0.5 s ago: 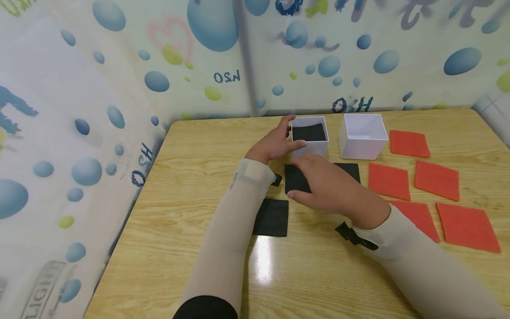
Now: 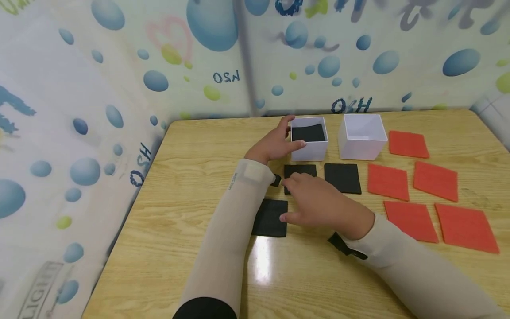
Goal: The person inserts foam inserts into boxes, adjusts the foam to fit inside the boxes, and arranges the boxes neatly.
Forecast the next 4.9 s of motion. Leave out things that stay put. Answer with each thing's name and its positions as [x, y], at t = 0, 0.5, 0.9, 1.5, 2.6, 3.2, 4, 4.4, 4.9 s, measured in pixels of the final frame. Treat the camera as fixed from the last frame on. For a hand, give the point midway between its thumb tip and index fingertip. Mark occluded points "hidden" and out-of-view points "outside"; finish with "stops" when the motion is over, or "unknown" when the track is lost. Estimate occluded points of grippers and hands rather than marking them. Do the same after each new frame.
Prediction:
black foam square: [270, 217] [270, 217] [271, 218] [271, 217] [271, 216] [283, 207] [306, 169] [308, 142] [313, 128]
right hand: [279, 201] [276, 217] [278, 220] [277, 222] [277, 211] [291, 199] [317, 163] [320, 140] [323, 129]

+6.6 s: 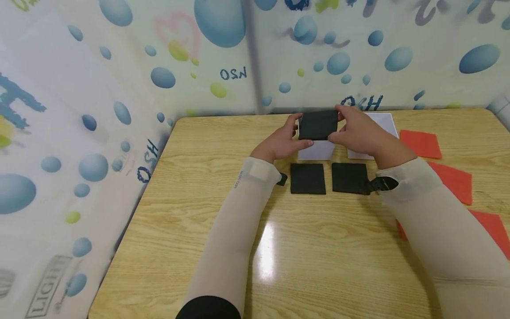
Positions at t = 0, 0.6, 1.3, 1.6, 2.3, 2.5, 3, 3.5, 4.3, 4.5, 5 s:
black foam square: [318, 125] [317, 127] [315, 127] [314, 127] [311, 127] [307, 126] [308, 126] [309, 127] [310, 128] [309, 128] [315, 131]
right hand: [327, 119] [326, 123] [321, 131] [320, 133] [315, 129] [306, 138] [305, 143] [305, 143] [304, 145] [304, 143] [312, 130]

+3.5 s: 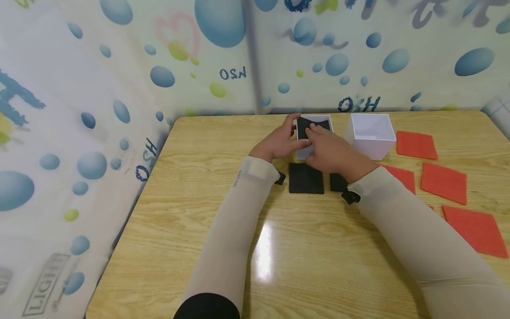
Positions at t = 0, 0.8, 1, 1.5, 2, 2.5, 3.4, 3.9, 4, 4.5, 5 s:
black foam square: [338, 183] [338, 183] [338, 183] [338, 183] [338, 183] [338, 183] [338, 183] [351, 174] stops
right hand: [304, 143] [303, 144] [303, 143] [311, 130] [335, 146] [342, 157] [348, 180] [349, 183] [348, 183] [348, 183] [348, 176]

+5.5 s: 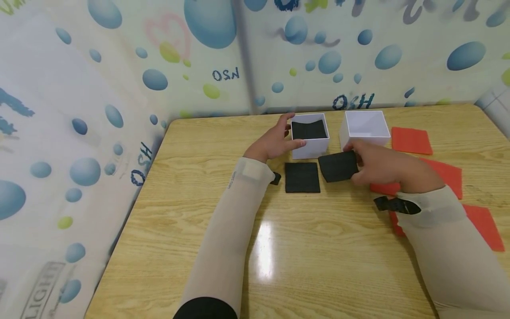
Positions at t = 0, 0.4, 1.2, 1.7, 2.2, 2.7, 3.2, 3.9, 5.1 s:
black foam square: [338, 166] [329, 158] [319, 140] [313, 125] [311, 122] [309, 124] stops
right hand: [344, 166] [336, 158] [325, 137] [320, 121] [316, 116] [316, 118] [312, 122] [312, 122] [302, 144]

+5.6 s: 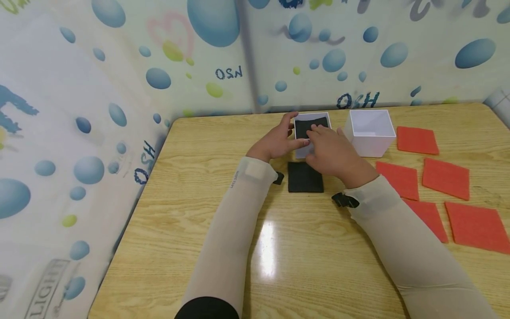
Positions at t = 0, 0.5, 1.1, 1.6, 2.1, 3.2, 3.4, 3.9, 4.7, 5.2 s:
black foam square: [305, 177] [305, 177] [305, 177] [305, 177] [303, 177] [304, 174] [305, 174] [310, 168] [319, 149] [318, 121]
right hand: [305, 143] [305, 142] [306, 154] [307, 174] [306, 179] [311, 176] [311, 172] [311, 164] [321, 143] [324, 114]

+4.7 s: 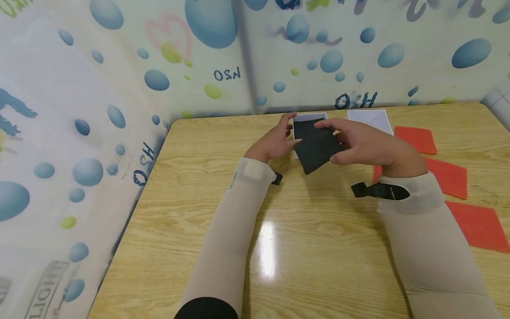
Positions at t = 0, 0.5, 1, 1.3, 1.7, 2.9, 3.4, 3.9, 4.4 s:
black foam square: [317, 150] [316, 122] [314, 123] [314, 124] [312, 124] stops
right hand: [319, 143] [322, 114] [318, 118] [316, 118] [316, 118] [311, 121] [306, 133] [303, 137] [301, 143]

